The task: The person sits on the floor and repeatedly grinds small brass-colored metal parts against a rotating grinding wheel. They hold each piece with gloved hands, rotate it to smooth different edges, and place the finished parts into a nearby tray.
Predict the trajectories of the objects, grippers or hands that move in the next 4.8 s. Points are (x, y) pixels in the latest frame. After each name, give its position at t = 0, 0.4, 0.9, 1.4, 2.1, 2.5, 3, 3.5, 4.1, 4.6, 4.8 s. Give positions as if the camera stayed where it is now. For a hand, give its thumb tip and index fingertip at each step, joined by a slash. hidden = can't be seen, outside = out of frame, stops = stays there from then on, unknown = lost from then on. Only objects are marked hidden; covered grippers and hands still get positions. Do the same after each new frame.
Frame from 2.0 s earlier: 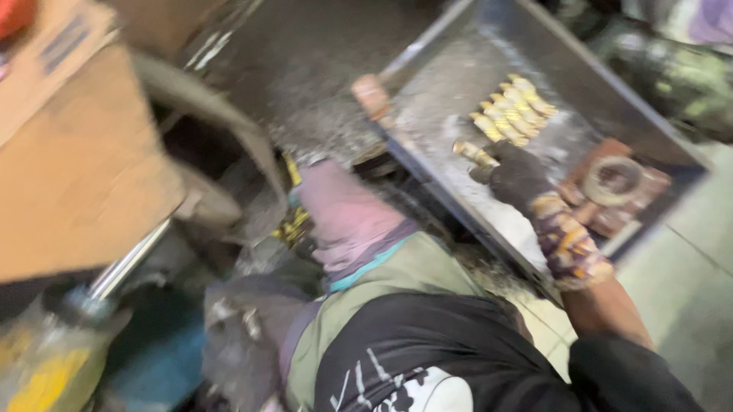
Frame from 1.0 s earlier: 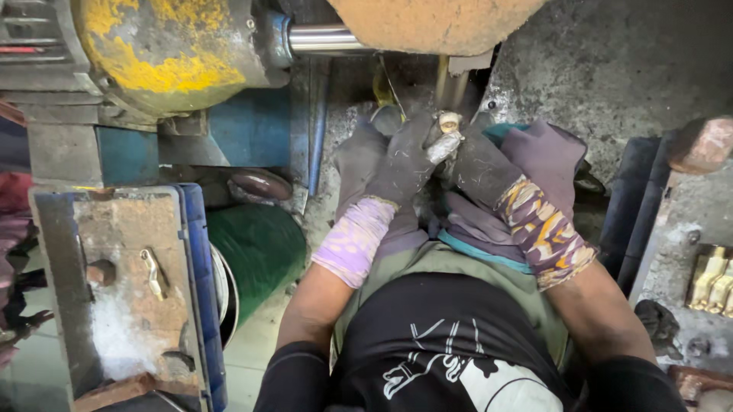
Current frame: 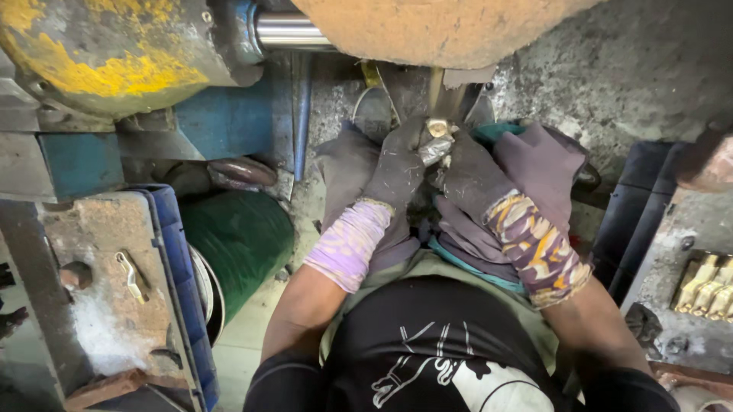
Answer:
brass lever handle: (439, 135) (437, 144) (428, 152) (429, 148) (436, 142) (431, 133) (449, 139) (473, 147) (436, 139) (433, 137) (434, 132)
left hand: (436, 148)/(440, 134) (439, 133)/(430, 124) (448, 132)/(434, 115) (427, 129)/(427, 114) (452, 163)/(429, 155) (448, 147)/(430, 140) (445, 136)/(433, 132) (436, 191)/(416, 178) (421, 160)/(416, 143) (419, 160)/(421, 150) (419, 159)/(418, 149)
right hand: (459, 154)/(439, 153) (459, 150)/(437, 147) (404, 176)/(404, 165) (410, 173)/(410, 168) (459, 160)/(444, 151) (436, 166)/(430, 166) (432, 168)/(426, 161) (445, 183)/(450, 156) (417, 165)/(415, 152) (415, 156)/(415, 152) (415, 147)/(415, 145)

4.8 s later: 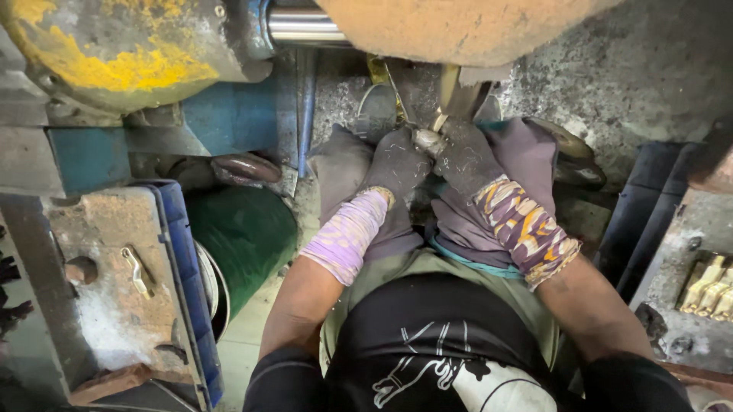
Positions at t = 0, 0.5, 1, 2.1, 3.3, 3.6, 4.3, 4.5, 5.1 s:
brass lever handle: (439, 122) (439, 127) (462, 169) (456, 123) (438, 157) (447, 148) (444, 141) (445, 145) (452, 180)
left hand: (423, 150)/(421, 140) (438, 155)/(425, 143) (373, 213)/(366, 169) (439, 130)/(443, 111) (408, 105)/(428, 122) (425, 104)/(438, 120) (419, 106)/(433, 111) (423, 98)/(438, 110) (392, 147)/(389, 139)
right hand: (420, 137)/(420, 135) (435, 128)/(432, 147) (455, 207)/(449, 181) (453, 150)/(459, 146) (450, 180)/(423, 170) (458, 158)/(436, 150) (462, 138)/(447, 128) (459, 134)/(444, 125) (448, 232)/(427, 187)

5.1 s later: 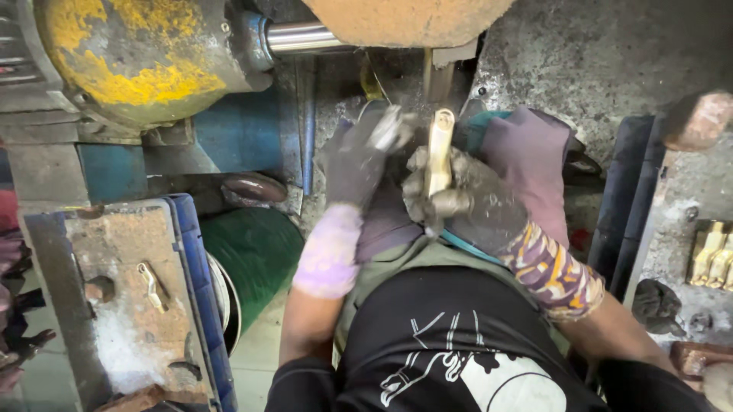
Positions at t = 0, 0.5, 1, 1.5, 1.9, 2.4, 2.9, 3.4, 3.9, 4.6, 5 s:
brass lever handle: (440, 154) (465, 178) (504, 189) (397, 124) (420, 126) (421, 113) (429, 111) (420, 122) (430, 125) (426, 107) (435, 112)
reddish-brown polishing compound block: (701, 121) (701, 121) (701, 121) (697, 96) (498, 128) (451, 126) (476, 117) (690, 94) (699, 138) stops
left hand: (386, 138)/(384, 130) (369, 187)/(375, 157) (456, 156)/(481, 156) (369, 103)/(384, 104) (384, 137)/(384, 124) (400, 112)/(406, 93) (407, 106)/(412, 91) (406, 115)/(395, 101) (399, 103)/(409, 84) (406, 98)/(413, 102) (407, 102)/(411, 89)
right hand: (439, 202)/(418, 165) (458, 230)/(441, 174) (484, 211)/(481, 166) (648, 96)/(717, 90) (494, 144)/(486, 120) (456, 136)/(443, 128) (488, 115)/(470, 108) (649, 112)/(717, 89) (485, 138)/(493, 119) (455, 126)/(450, 115) (445, 125)/(454, 109)

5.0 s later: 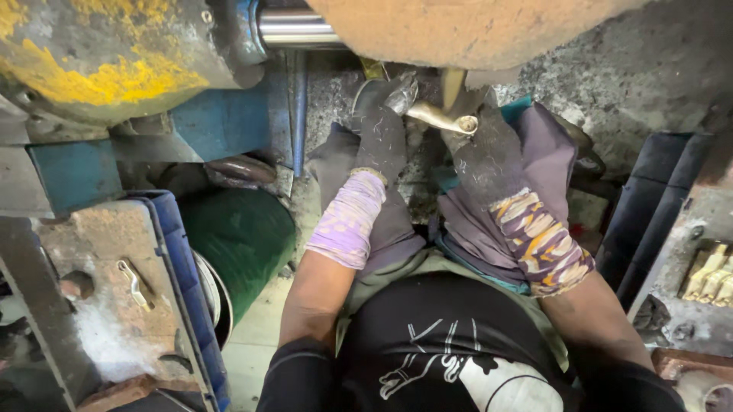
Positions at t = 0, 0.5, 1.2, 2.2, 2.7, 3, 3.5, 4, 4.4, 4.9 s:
brass lever handle: (438, 118) (434, 118) (441, 120) (432, 140) (451, 176) (447, 167) (453, 129) (454, 113) (448, 126) (442, 128)
left hand: (407, 104)/(411, 88) (409, 97)/(409, 101) (410, 102)/(411, 96) (409, 144)/(407, 129) (371, 232)/(368, 192) (395, 160)/(391, 132) (407, 137)/(411, 114) (409, 125)/(409, 113) (391, 164)/(389, 140) (393, 163)/(388, 149)
right hand: (449, 136)/(458, 118) (451, 129)/(451, 121) (448, 122)/(447, 114) (437, 162)/(424, 162) (462, 192)/(455, 173) (482, 177)/(468, 156) (496, 115)/(480, 118) (495, 89)/(485, 91) (499, 105)/(482, 112) (492, 104)/(473, 111)

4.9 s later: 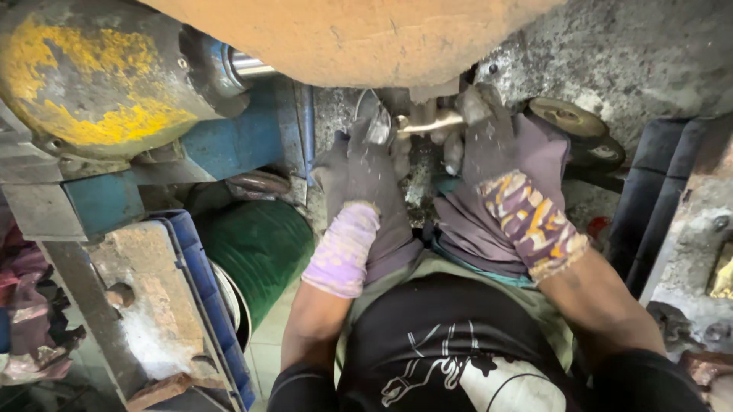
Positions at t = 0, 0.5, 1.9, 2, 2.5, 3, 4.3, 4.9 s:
brass lever handle: (433, 124) (438, 116) (434, 130) (433, 129) (447, 126) (456, 120) (458, 135) (431, 249)
left hand: (391, 162)/(387, 149) (405, 142)/(397, 123) (393, 120)/(408, 124) (394, 117)/(410, 124) (400, 101)/(419, 110) (405, 96)/(420, 108) (422, 131)/(431, 131) (363, 216)/(365, 187)
right hand: (473, 96)/(456, 104) (465, 92)/(462, 87) (434, 147)/(451, 122) (432, 152)/(451, 121) (442, 141)/(456, 119) (448, 131)/(458, 114) (457, 156)/(455, 147) (459, 263)/(440, 227)

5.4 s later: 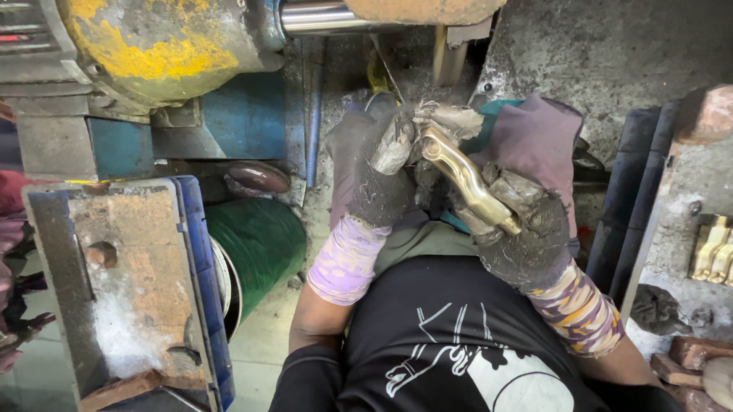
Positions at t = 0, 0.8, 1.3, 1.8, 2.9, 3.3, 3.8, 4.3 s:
brass lever handle: (467, 179) (439, 128) (443, 124) (444, 118) (415, 198) (393, 190) (240, 196) (147, 245)
left hand: (416, 128)/(430, 111) (418, 90)/(435, 103) (421, 92)/(429, 107) (413, 92)/(435, 104) (365, 139)/(388, 130) (325, 167)/(343, 141) (244, 211)/(254, 200) (154, 248)/(137, 247)
right hand: (509, 198)/(488, 173) (449, 141)/(426, 135) (462, 117)/(440, 110) (463, 114)/(440, 107) (430, 265)/(398, 212) (394, 255)/(370, 205) (328, 238)/(311, 193) (382, 183)/(377, 148)

